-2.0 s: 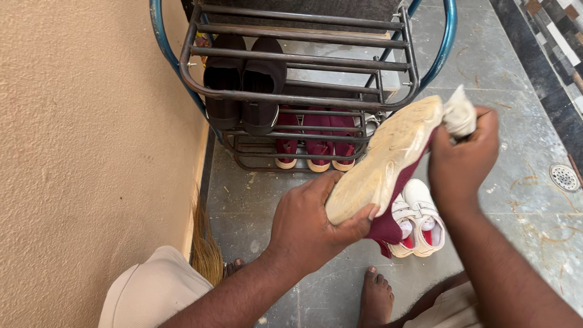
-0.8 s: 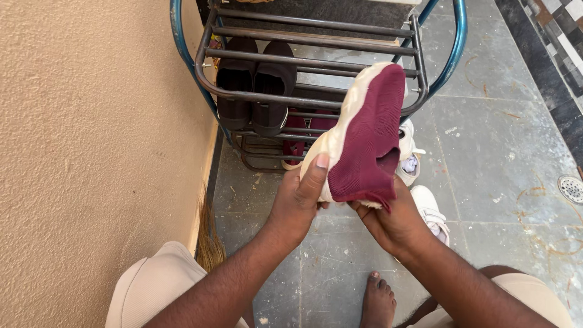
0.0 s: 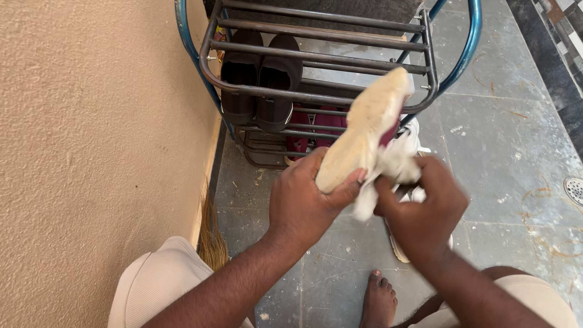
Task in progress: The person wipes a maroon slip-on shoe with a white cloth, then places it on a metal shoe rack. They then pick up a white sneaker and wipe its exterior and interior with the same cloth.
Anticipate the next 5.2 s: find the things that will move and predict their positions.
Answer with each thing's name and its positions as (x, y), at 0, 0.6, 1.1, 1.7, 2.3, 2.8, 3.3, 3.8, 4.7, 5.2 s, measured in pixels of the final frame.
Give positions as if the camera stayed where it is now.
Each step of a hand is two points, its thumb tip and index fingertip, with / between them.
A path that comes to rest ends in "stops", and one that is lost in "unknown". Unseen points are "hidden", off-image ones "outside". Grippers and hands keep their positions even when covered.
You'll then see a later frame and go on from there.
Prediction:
maroon slip-on shoe: (366, 132) (395, 174) (394, 176) (389, 170) (385, 152) (399, 161) (372, 143) (361, 117) (383, 142) (399, 179)
white cloth: (392, 169) (466, 116) (460, 123) (438, 140) (426, 137) (442, 133) (387, 189) (368, 197) (400, 173) (479, 109)
left hand: (366, 181)/(335, 160) (374, 193)/(365, 179) (367, 187)/(363, 193) (362, 180)/(361, 187) (342, 163)/(355, 183) (370, 195)/(367, 182) (351, 162)/(337, 155) (345, 153)/(324, 139) (371, 175)/(353, 173) (378, 208)/(361, 193)
right hand: (385, 172)/(403, 165) (445, 128)/(458, 124) (447, 128)/(460, 132) (424, 142)/(440, 134) (416, 145)/(421, 134) (432, 134)/(427, 118) (371, 172)/(360, 167) (372, 181)/(345, 179) (398, 176)/(409, 160) (476, 120)/(473, 112)

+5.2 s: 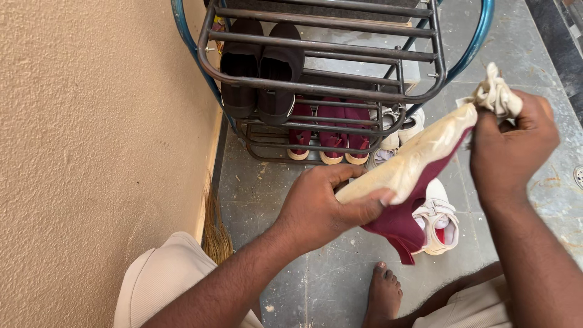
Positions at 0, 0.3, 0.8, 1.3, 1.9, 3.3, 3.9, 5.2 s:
maroon slip-on shoe: (408, 173) (389, 155) (398, 169) (398, 167) (390, 155) (378, 132) (425, 161) (358, 86)
white cloth: (496, 95) (434, 129) (471, 111) (464, 106) (384, 186) (412, 150) (482, 121) (379, 186)
left hand: (386, 204)/(368, 188) (360, 162)/(361, 185) (364, 170)/(362, 196) (363, 167)/(362, 196) (358, 163)/(353, 183) (335, 145)/(346, 169) (394, 199)/(378, 180) (345, 142)/(322, 120)
right hand: (492, 107)/(488, 98) (422, 139)/(437, 124) (460, 117)/(476, 114) (456, 113)/(471, 111) (393, 190)/(390, 173) (407, 143)/(391, 127) (477, 113)/(467, 108) (425, 152)/(372, 154)

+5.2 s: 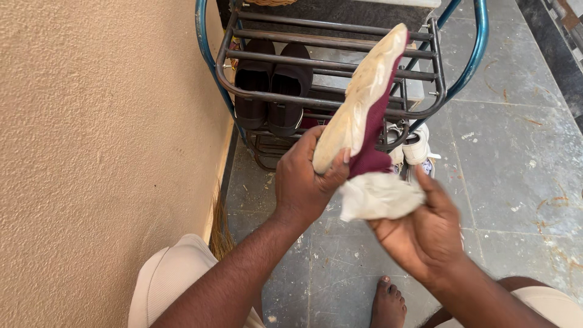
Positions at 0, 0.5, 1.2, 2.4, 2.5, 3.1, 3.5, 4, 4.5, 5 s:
maroon slip-on shoe: (364, 105) (390, 125) (407, 182) (408, 178) (403, 179) (416, 176) (401, 157) (375, 129) (376, 123) (394, 132)
white cloth: (381, 196) (378, 176) (471, 125) (482, 129) (468, 138) (405, 138) (372, 151) (365, 198) (366, 206) (376, 206)
left hand: (351, 154)/(331, 133) (361, 164)/(363, 166) (380, 191)/(379, 201) (373, 185)/(377, 197) (376, 186)/(377, 196) (391, 212)/(378, 187) (382, 191)/(366, 174) (349, 160)/(351, 155) (365, 162)/(343, 142) (369, 171)/(361, 163)
right hand: (424, 166)/(375, 167) (383, 207)/(366, 187) (472, 131)/(470, 118) (481, 127)/(483, 129) (463, 131)/(464, 128) (445, 144)/(433, 136) (409, 159)/(388, 152) (385, 175)/(371, 163) (382, 197)/(367, 186) (372, 226)/(370, 202)

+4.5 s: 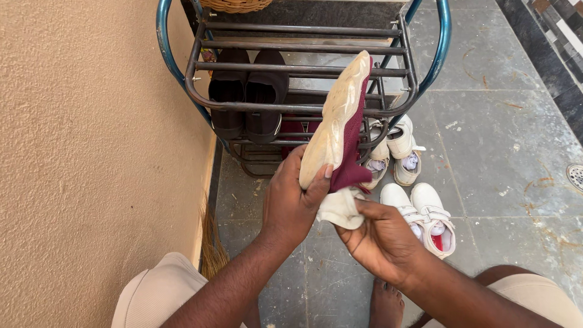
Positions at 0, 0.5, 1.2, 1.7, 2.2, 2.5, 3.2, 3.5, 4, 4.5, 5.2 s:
maroon slip-on shoe: (339, 126) (356, 133) (389, 178) (382, 148) (361, 131) (352, 129) (379, 147) (402, 156) (387, 184) (361, 168) (358, 163)
white cloth: (342, 208) (345, 209) (448, 110) (418, 150) (369, 206) (355, 214) (393, 191) (378, 195) (482, 133) (386, 163) (377, 165)
left hand: (331, 167)/(311, 148) (335, 175)/(331, 166) (363, 206)/(353, 191) (338, 188)/(346, 182) (322, 173)/(339, 183) (316, 167)/(335, 183) (346, 187)/(339, 174) (353, 189)/(355, 180) (349, 185)/(358, 181) (334, 178)/(343, 185) (326, 172)/(342, 182)
right hand: (356, 198)/(342, 187) (344, 229)/(337, 207) (442, 114)/(438, 109) (404, 127)/(391, 120) (358, 175)/(349, 168) (358, 197)/(346, 184) (388, 197)/(406, 181) (370, 206)/(372, 188) (476, 129)/(481, 116) (391, 169)/(390, 156) (379, 171)/(373, 161)

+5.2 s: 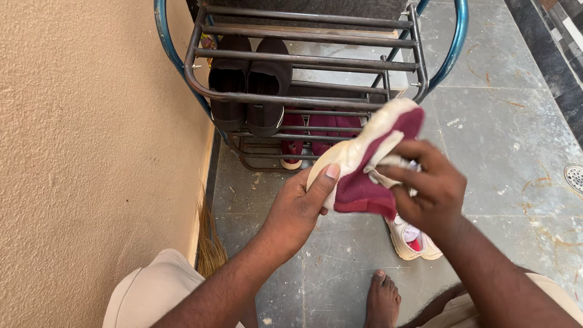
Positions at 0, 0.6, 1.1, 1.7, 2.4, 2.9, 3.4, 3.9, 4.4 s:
maroon slip-on shoe: (366, 159) (353, 158) (372, 162) (321, 194) (311, 181) (317, 160) (339, 164) (336, 164) (334, 182)
white cloth: (386, 162) (383, 167) (421, 149) (357, 237) (361, 206) (341, 204) (334, 204) (329, 203) (324, 229)
left hand: (333, 168)/(348, 179) (320, 161)/(330, 183) (337, 164)/(346, 193) (313, 183)/(326, 216) (311, 187)/(323, 213) (301, 181)/(323, 207) (300, 182)/(324, 210) (298, 186)/(327, 206) (296, 156)/(280, 148)
right hand: (388, 169)/(382, 158) (387, 178)/(376, 166) (426, 142)/(417, 137) (364, 208)/(346, 206) (361, 183)/(350, 183) (329, 191)/(325, 187) (326, 200)/(322, 190) (322, 203)/(323, 186) (326, 233)/(326, 209)

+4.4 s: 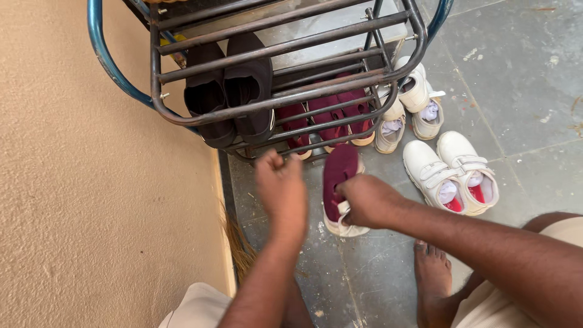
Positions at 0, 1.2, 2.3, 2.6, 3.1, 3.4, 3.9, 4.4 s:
maroon slip-on shoe: (342, 182) hidden (259, 177) stops
white cloth: (346, 221) hidden (424, 174) (444, 236) (555, 110) (361, 202) (484, 62) (395, 121)
white strap sneaker: (433, 178) (433, 178) (408, 165) (418, 151) (360, 124) (369, 113) (398, 174) (387, 175)
left hand: (296, 158)/(277, 153) (212, 93)/(209, 89) (286, 136)/(267, 141) (385, 159)/(382, 173) (354, 147)/(359, 154) (350, 164)/(361, 167) (378, 193)/(370, 183) (371, 181)/(370, 175)
right hand: (349, 225)/(342, 201) (260, 168)/(259, 156) (417, 166)/(431, 163) (435, 190)/(441, 183) outside/(571, 71) (367, 226)/(366, 166) (505, 43)/(484, 57) (418, 168)/(411, 125)

